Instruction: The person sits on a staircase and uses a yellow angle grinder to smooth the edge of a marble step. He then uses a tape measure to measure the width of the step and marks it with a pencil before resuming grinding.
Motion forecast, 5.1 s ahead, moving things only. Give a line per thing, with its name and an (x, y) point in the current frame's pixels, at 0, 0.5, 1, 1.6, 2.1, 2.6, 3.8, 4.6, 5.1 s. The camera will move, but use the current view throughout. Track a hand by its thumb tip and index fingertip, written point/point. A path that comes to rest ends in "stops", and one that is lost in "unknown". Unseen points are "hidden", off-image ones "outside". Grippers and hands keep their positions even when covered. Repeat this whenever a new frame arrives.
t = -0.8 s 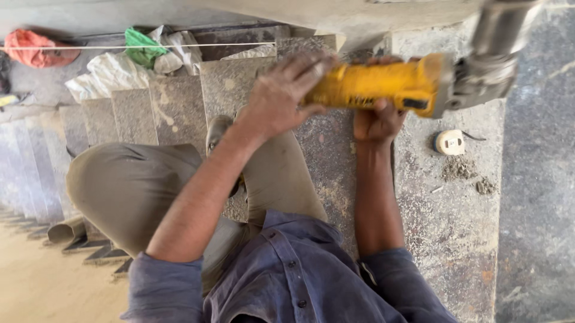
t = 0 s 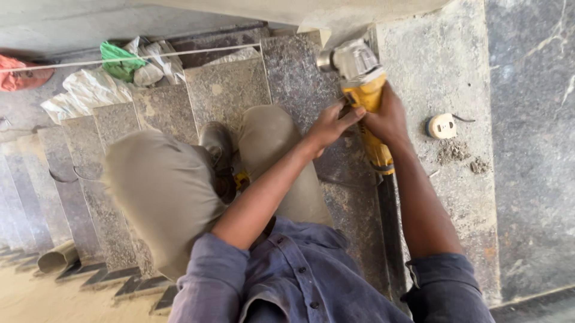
yellow angle grinder: (368, 103) (351, 92) (350, 93) (347, 96) (346, 97) (357, 96) (348, 101) stops
left hand: (359, 114)/(353, 101) (348, 88)/(349, 89) (346, 88)/(347, 90) (342, 89)/(343, 97) (342, 90)/(344, 97) (349, 93)/(349, 94) (344, 93)/(342, 99) stops
right hand: (354, 109)/(372, 85) (342, 94)/(355, 71) (340, 95)/(352, 73) (339, 100)/(349, 77) (340, 101)/(351, 78) (344, 101)/(358, 79) (339, 105)/(351, 83) (339, 107)/(354, 86) (339, 107)/(353, 88)

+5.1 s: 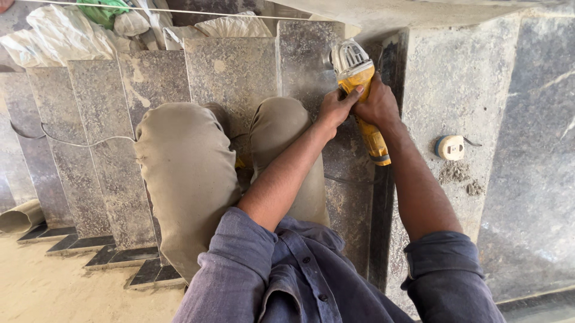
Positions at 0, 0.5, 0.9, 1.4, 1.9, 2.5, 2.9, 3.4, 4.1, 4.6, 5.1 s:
yellow angle grinder: (363, 96) (378, 102) (380, 106) (367, 95) (366, 94) (365, 94) (365, 94) (365, 94) (381, 100) (385, 102) (369, 97)
left hand: (361, 88)/(358, 91) (376, 100)/(368, 98) (380, 103)/(368, 107) (368, 87)/(361, 92) (367, 87)/(361, 93) (366, 87)/(359, 92) (366, 87)/(359, 92) (365, 87)/(359, 93) (381, 99)/(368, 97) (386, 103)/(374, 102) (372, 92)/(364, 96)
right hand: (353, 99)/(371, 80) (362, 105)/(381, 82) (366, 106)/(382, 86) (356, 94)/(374, 77) (355, 94)/(373, 77) (353, 95)/(372, 78) (352, 95)/(372, 79) (350, 95)/(372, 80) (366, 95)/(377, 87) (371, 99)/(386, 85) (358, 95)/(375, 81)

